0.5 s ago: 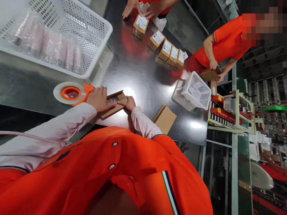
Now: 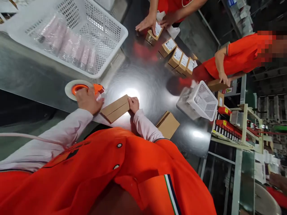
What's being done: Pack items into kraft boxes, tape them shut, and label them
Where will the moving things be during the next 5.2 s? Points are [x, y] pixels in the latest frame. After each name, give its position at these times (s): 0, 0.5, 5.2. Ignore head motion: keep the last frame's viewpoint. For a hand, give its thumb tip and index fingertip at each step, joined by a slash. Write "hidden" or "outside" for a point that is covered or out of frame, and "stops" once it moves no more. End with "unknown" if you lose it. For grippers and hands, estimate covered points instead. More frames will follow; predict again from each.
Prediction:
orange tape dispenser: [83, 91] [94, 117] hidden
kraft box: [116, 109] [115, 109] [157, 30]
left hand: [105, 99]/[96, 89] [102, 122]/[97, 111] unknown
right hand: [127, 97]/[126, 97] [120, 96]/[120, 95] unknown

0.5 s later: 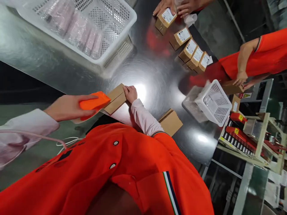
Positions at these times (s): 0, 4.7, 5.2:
orange tape dispenser: [92, 104] hidden [95, 86]
kraft box: [115, 99] [167, 11] [167, 11]
kraft box: [171, 123] [171, 123] [148, 113]

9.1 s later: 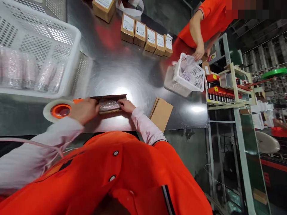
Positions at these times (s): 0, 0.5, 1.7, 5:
orange tape dispenser: [63, 110] [63, 110] hidden [105, 114]
kraft box: [109, 105] [110, 100] [104, 111] [112, 108]
pink item in bubble wrap: [109, 106] [111, 100] hidden hidden
right hand: [119, 105]/[115, 103] [117, 98]/[123, 92] [109, 97]/[107, 96] [126, 111]/[119, 90]

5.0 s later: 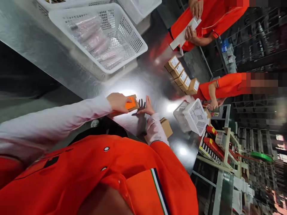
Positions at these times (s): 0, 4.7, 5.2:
orange tape dispenser: [126, 105] [109, 84] [109, 84]
kraft box: [132, 103] [166, 48] [166, 48]
kraft box: [166, 127] [140, 104] [139, 104]
pink item in bubble wrap: hidden [122, 44] [139, 109]
left hand: [125, 111]/[127, 103] [127, 54]/[117, 52] [142, 111]/[140, 109]
right hand: [136, 113]/[142, 95] [151, 108]/[150, 108] [148, 108]/[147, 108]

